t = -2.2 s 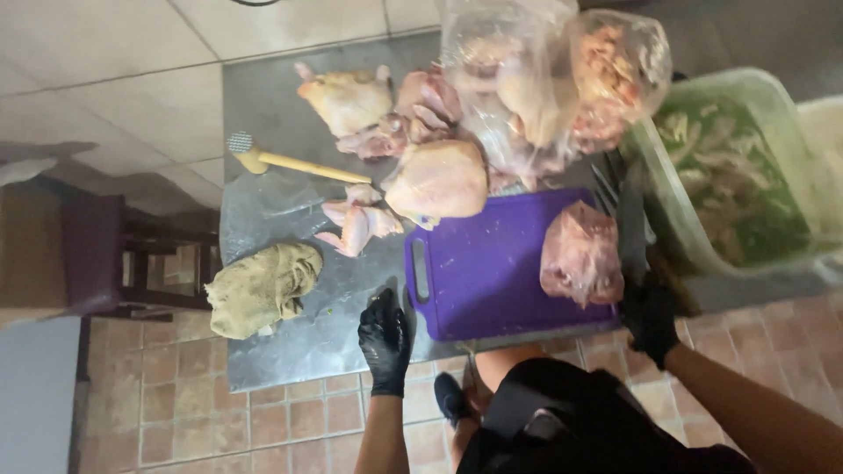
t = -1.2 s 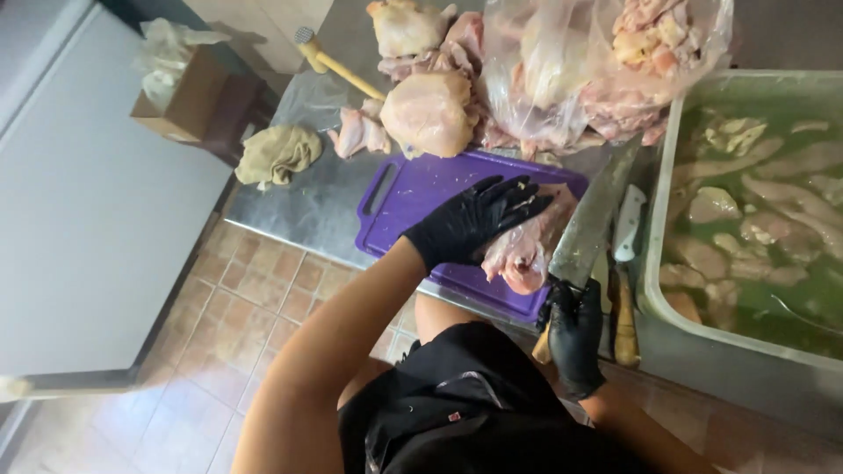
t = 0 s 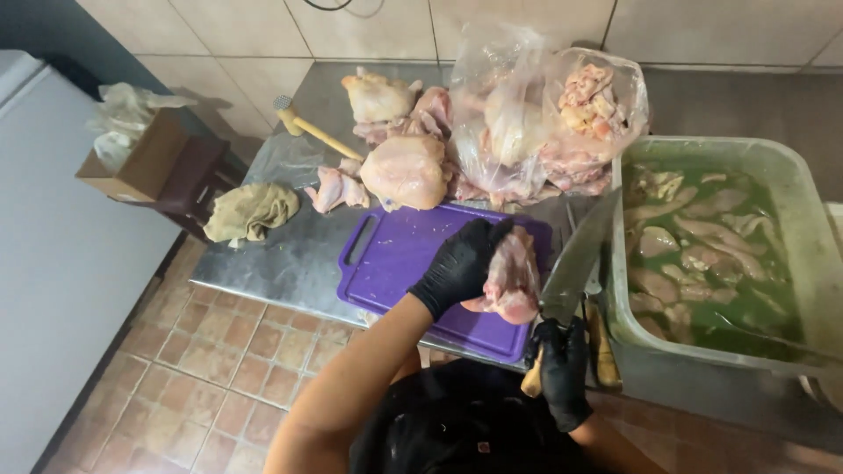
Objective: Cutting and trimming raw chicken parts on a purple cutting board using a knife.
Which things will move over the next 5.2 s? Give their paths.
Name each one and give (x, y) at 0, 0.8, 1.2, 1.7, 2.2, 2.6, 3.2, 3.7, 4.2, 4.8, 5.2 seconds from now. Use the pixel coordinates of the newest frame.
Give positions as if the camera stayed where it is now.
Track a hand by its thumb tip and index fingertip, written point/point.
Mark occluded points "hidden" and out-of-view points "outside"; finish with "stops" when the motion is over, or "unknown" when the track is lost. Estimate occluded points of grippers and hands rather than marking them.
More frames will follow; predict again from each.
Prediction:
large knife with wooden handle: (572, 274) (476, 257) (466, 251) (442, 216) (455, 253) (483, 294) (464, 265) (450, 252) (451, 276) (476, 314) (501, 357)
skinless bone-in chicken breast: (511, 276) (459, 241) (459, 242) (458, 242) (455, 239) (455, 242) (459, 259) (454, 257) stops
left hand: (499, 253)/(507, 212) (431, 234)/(412, 213) (426, 230)/(415, 207) (430, 234)/(416, 207) (419, 237)/(407, 208) (421, 236)/(400, 207) (436, 248)/(412, 218) (434, 256)/(408, 225) (436, 258)/(406, 224) (424, 259)/(402, 226) (421, 262)/(396, 230)
right hand: (547, 325)/(545, 337) (492, 318)/(502, 290) (484, 308)/(492, 288) (462, 270)/(469, 275) (474, 308)/(483, 301) (507, 342)/(510, 337) (483, 327)/(487, 323) (470, 309)/(476, 300) (466, 309)/(479, 326) (501, 373)/(508, 367) (525, 399)/(523, 387)

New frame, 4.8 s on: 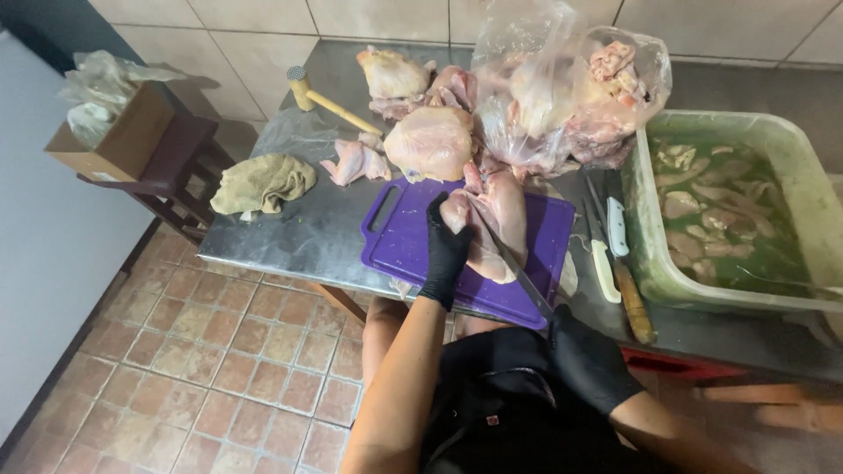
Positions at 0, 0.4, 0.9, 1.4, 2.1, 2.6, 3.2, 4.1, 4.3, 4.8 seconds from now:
large knife with wooden handle: (523, 279) (547, 321) (525, 259) (501, 256) (544, 303) (495, 235) (496, 238) (489, 249) (510, 271) (508, 276)
skinless bone-in chicken breast: (494, 226) (494, 225) (491, 223) (488, 224) (492, 222) (492, 210) stops
chicken breast fillet: hidden hidden hidden hidden (460, 239) (465, 242) (463, 251) (447, 267) (439, 271) (306, 211)
left hand: (468, 227)/(444, 195) (468, 228)/(440, 198) (475, 225)/(446, 203) (462, 229)/(443, 201) (457, 222)/(437, 192) (463, 225)/(443, 202) (450, 239)/(431, 214) (428, 273)/(409, 246) (422, 273)/(402, 245) (323, 211)/(299, 184)
right hand: (553, 333)/(557, 328) (575, 358)/(571, 348) (547, 319)/(554, 300) (533, 304)/(532, 301) (579, 334)/(579, 345) (510, 271)/(527, 277) (516, 266)/(518, 264) (519, 277)/(526, 279) (522, 292)/(521, 284) (538, 298)/(522, 275)

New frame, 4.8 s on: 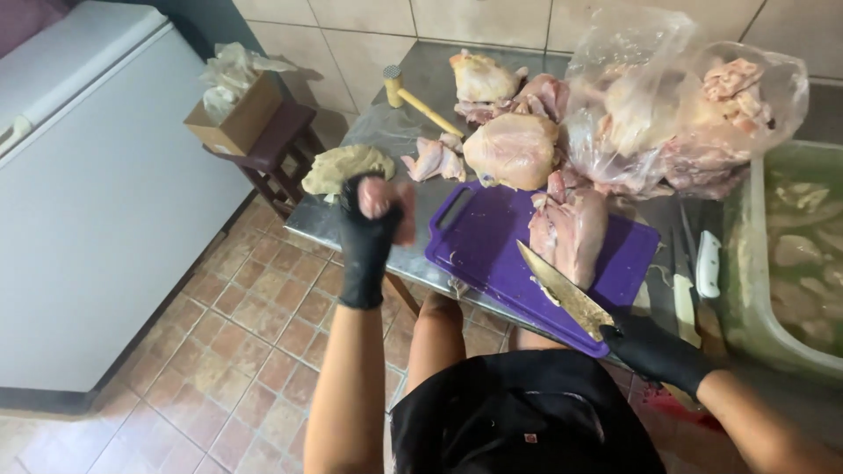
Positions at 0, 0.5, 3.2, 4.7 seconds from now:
large knife with wooden handle: (572, 298) (590, 309) (617, 297) (533, 274)
chicken breast fillet: (386, 205) (494, 242) stops
left hand: (400, 207)/(383, 179) (468, 235)/(463, 231) (576, 137)/(588, 116) (451, 235)/(445, 217)
right hand: (601, 327)/(587, 300) (708, 295)/(610, 310) (630, 403)/(636, 389) (540, 313)/(561, 318)

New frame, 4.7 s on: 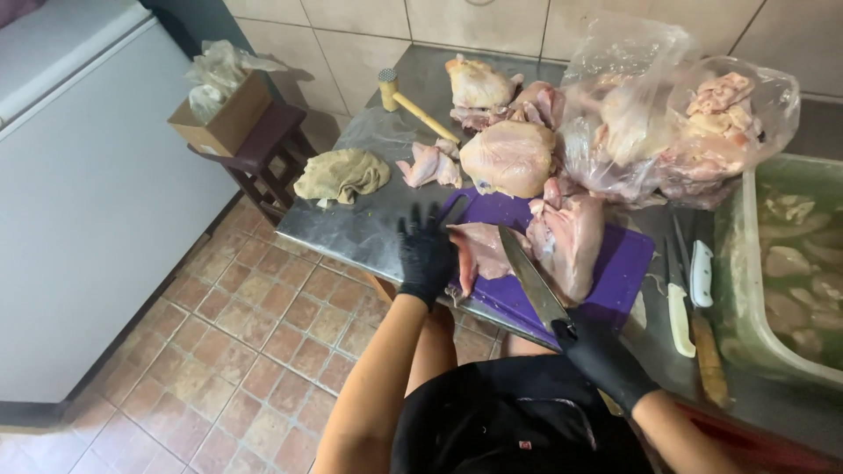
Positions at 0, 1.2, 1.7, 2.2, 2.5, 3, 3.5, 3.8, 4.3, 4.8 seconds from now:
large knife with wooden handle: (536, 287) (531, 281) (478, 251) (536, 294) (590, 338) (622, 316) (673, 306) (667, 298) (702, 326) (682, 346)
skinless bone-in chicken breast: (568, 241) (568, 241) (568, 241) (568, 241) (568, 241) (568, 241) (568, 241) (568, 241) (578, 263) (566, 236)
chicken breast fillet: (487, 252) (486, 249) (492, 246) (498, 247) (498, 247) (498, 247) (516, 254) (505, 245) (464, 189) (464, 189)
small chicken tenderloin strip: (465, 267) (466, 268) (472, 268) (480, 270) (467, 279) (497, 156) (519, 94) stops
left hand: (453, 247)/(447, 228) (486, 286)/(473, 282) (477, 290)/(469, 270) (464, 277)/(451, 256) (476, 267)/(462, 252) (521, 115)/(505, 124) (514, 251)/(543, 201) (523, 259)/(533, 211) (601, 223)/(627, 219) (575, 238)/(560, 205)
right hand: (544, 327)/(563, 331) (584, 327)/(544, 287) (500, 269)/(509, 289) (574, 326)/(564, 327) (646, 366)/(628, 343) (721, 324)/(703, 297) (700, 376)/(708, 332) (690, 370)/(698, 317) (722, 397)/(737, 339) (700, 414)/(709, 364)

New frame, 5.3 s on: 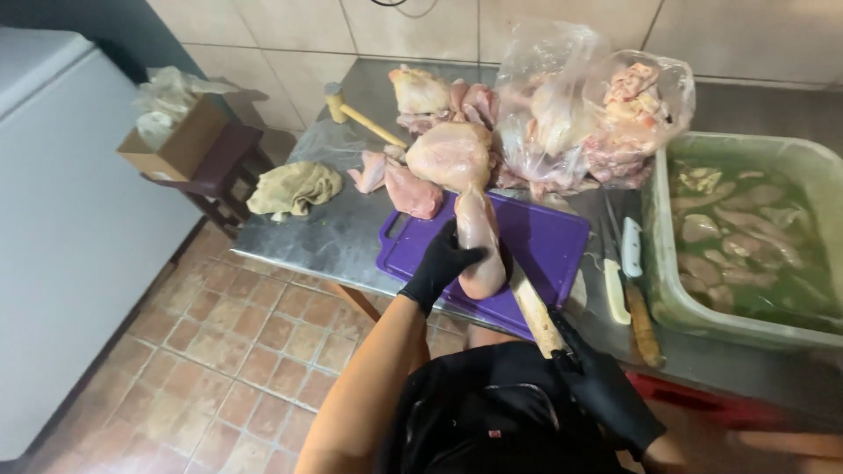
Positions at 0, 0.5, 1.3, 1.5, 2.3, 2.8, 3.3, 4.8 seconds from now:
large knife with wooden handle: (536, 313) (515, 277) (462, 195) (469, 214) (502, 271) (518, 314) (546, 354) (469, 219)
left hand: (487, 251)/(466, 220) (482, 249)/(464, 225) (485, 251)/(459, 224) (480, 250)/(459, 226) (465, 248)/(460, 231) (460, 249)/(452, 225) (482, 251)/(444, 226) (470, 244)/(452, 223)
right hand: (555, 358)/(557, 312) (547, 345)/(539, 300) (492, 265)/(484, 237) (501, 280)/(494, 256) (553, 340)/(523, 296) (551, 396)/(540, 340) (562, 376)/(553, 321) (496, 288)/(492, 246)

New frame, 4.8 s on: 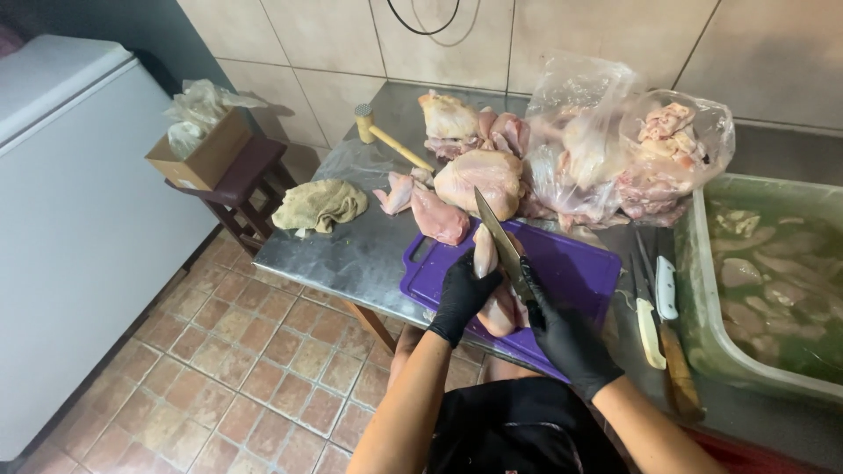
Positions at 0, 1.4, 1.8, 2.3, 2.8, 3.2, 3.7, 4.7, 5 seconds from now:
large knife with wooden handle: (504, 250) (500, 258) (516, 280) (508, 284) (518, 297) (495, 283) (513, 298) (515, 309) (525, 324)
chicken breast fillet: hidden (488, 294) (491, 299) (493, 301) (488, 304) (498, 311) (490, 311) (466, 273) (411, 219)
left hand: (506, 277)/(485, 253) (491, 274)/(485, 257) (492, 274)/(477, 259) (491, 276)/(473, 264) (478, 283)/(461, 269) (493, 294)/(476, 271) (477, 303)/(471, 270) (469, 274)/(462, 261) (413, 216)/(405, 201)
right hand: (530, 323)/(527, 279) (527, 320)/(519, 292) (539, 321)/(536, 321) (531, 316)/(513, 288) (566, 342)/(556, 333) (537, 310)/(526, 301) (535, 322)/(526, 308) (533, 333)/(523, 318) (554, 366)/(539, 322)

